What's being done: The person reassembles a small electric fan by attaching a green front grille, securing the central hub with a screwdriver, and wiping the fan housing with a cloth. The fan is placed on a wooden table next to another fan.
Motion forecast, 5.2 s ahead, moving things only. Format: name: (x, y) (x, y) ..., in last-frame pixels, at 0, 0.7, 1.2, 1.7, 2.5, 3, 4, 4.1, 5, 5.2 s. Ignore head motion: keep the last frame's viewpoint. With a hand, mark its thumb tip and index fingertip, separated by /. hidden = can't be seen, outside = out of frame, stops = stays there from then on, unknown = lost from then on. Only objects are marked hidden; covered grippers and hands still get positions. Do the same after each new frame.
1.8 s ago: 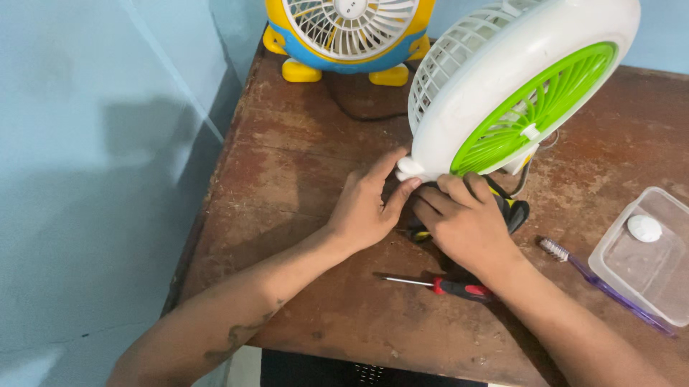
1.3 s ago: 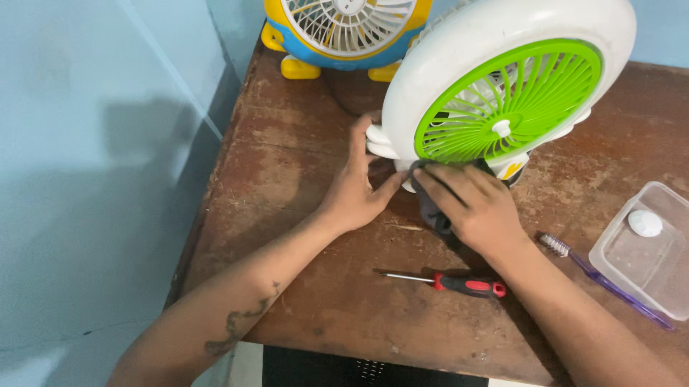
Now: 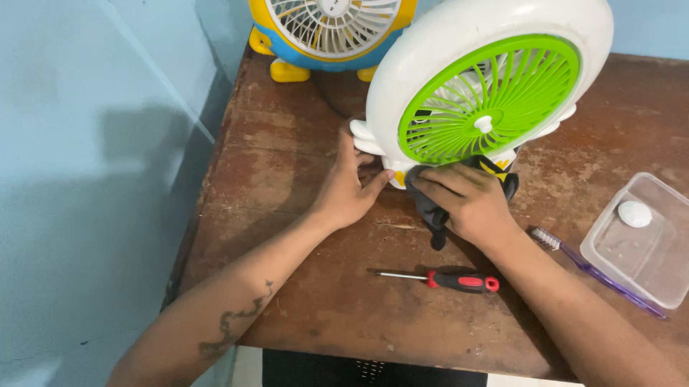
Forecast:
white fan with green grille: (484, 89) (475, 92) (476, 91) (478, 87) (473, 86) (479, 84) (465, 81) (464, 82) (487, 90) (494, 88)
dark grey and yellow cloth: (444, 196) (456, 200) (452, 198) (458, 199) (479, 194) (472, 193) (455, 195) (458, 194) (440, 193) (443, 177)
left hand: (390, 172)/(365, 121) (389, 171)/(356, 126) (395, 172)/(353, 119) (394, 168)/(350, 111) (390, 164)/(345, 107) (411, 202)/(421, 170) (405, 202)/(403, 185) (404, 202)/(404, 183) (402, 164)/(387, 146) (408, 170)/(396, 147)
right hand: (437, 204)/(419, 182) (459, 197)/(442, 177) (447, 195)/(435, 179) (448, 199)/(434, 175) (478, 195)/(471, 171) (460, 187)/(461, 163) (444, 199)/(436, 162) (447, 193)/(443, 163) (434, 184)/(433, 155) (439, 156)/(449, 139)

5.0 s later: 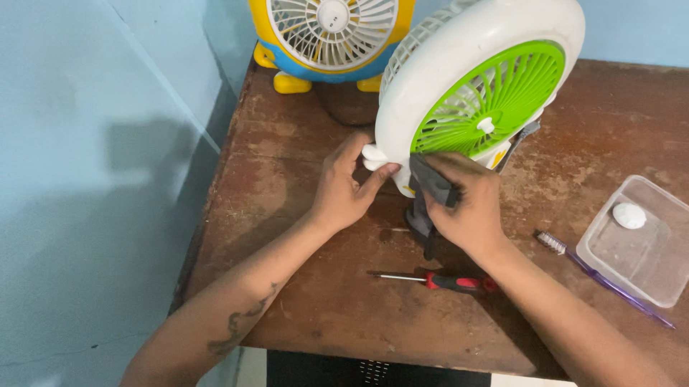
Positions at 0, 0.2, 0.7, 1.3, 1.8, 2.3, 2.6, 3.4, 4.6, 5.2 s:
white fan with green grille: (477, 91) (484, 90) (483, 86) (476, 98) (481, 106) (474, 106) (478, 99) (491, 107) (485, 104) (479, 104)
dark grey and yellow cloth: (433, 193) (435, 178) (451, 160) (432, 183) (418, 201) (654, 113) (586, 68) (599, 90) (520, 183) (540, 188)
left hand: (394, 166)/(380, 148) (401, 172)/(388, 149) (403, 168)/(393, 108) (393, 174)/(388, 120) (382, 175)/(387, 122) (432, 121)/(402, 36) (460, 94)/(487, 4) (472, 95)/(479, 22) (487, 127)/(502, 88) (452, 147)/(482, 102)
right hand: (427, 185)/(425, 156) (431, 158)/(440, 140) (448, 131)/(462, 120) (426, 164)/(439, 148) (422, 193)/(429, 162) (605, 106)/(607, 98) (498, 83)/(488, 75) (543, 94)/(542, 80) (501, 187)/(496, 163) (528, 185)/(532, 157)

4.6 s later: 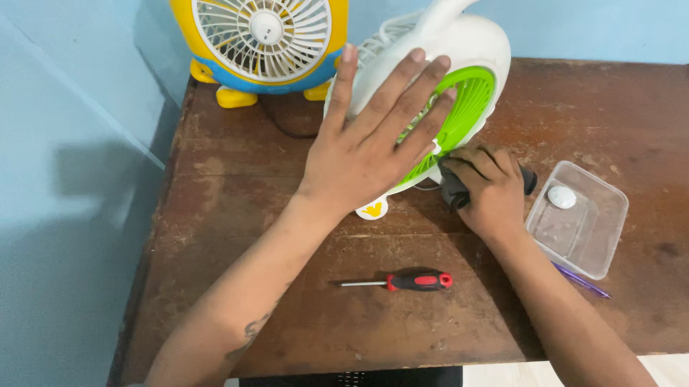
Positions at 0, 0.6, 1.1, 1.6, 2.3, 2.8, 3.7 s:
white fan with green grille: (422, 110) (418, 109) (408, 110) (407, 106) (390, 107) stops
dark grey and yellow cloth: (468, 181) (487, 184) (468, 193) (466, 190) (482, 176) (462, 183) (459, 188)
left hand: (427, 131)/(436, 93) (398, 152)/(420, 107) (393, 212)/(409, 189) (398, 213)/(408, 187) (402, 205)/(398, 177) (401, 208)/(394, 188) (402, 212)/(391, 187)
right hand: (452, 185)/(444, 163) (476, 181)/(477, 155) (444, 209)/(430, 180) (440, 213)/(426, 178) (473, 193)/(467, 165) (449, 193)/(451, 169) (441, 207)/(433, 178)

